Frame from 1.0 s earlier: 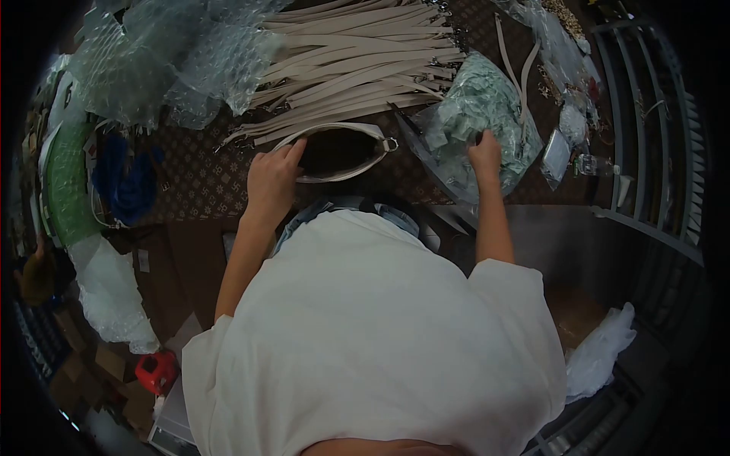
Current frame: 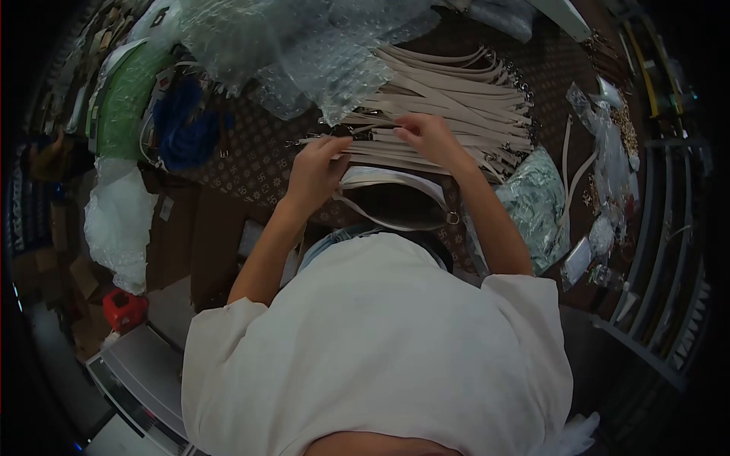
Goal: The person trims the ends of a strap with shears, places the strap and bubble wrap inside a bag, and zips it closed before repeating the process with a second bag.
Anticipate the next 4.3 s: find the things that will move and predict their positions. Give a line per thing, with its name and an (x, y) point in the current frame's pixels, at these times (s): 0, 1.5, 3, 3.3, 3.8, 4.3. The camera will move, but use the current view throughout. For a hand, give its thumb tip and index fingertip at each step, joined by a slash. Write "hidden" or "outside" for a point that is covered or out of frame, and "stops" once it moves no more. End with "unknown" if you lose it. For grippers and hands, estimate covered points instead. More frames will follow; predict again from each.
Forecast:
clear bubble wrap sheet: (342, 78) (380, 128) (392, 217) (398, 206) (405, 191) (401, 204)
left hand: (353, 162)/(352, 141) (334, 131)/(342, 133) (359, 216)/(370, 202) (369, 210)/(382, 191) (365, 205)/(384, 178) (363, 211)/(368, 203)
right hand: (398, 132)/(398, 126) (424, 127)/(423, 118) (426, 233)/(429, 223) (419, 223)/(421, 214) (427, 223)/(428, 200) (422, 227)/(433, 225)

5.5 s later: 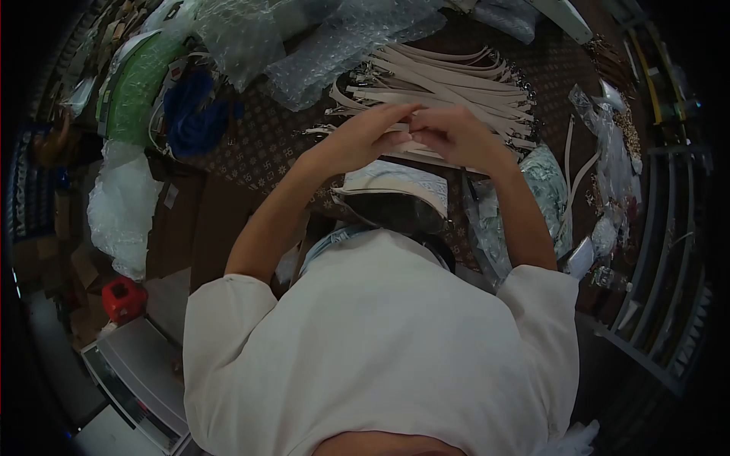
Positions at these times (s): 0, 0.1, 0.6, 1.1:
beige strap with metal clasps: (408, 129) (433, 131) (433, 168) (420, 167)
left hand: (402, 130)/(410, 123) (401, 140)/(405, 145) (377, 193)/(384, 204) (374, 187)/(360, 200)
right hand: (427, 131)/(425, 128) (456, 120)/(459, 124) (490, 133)/(494, 142) (481, 148)/(487, 147)

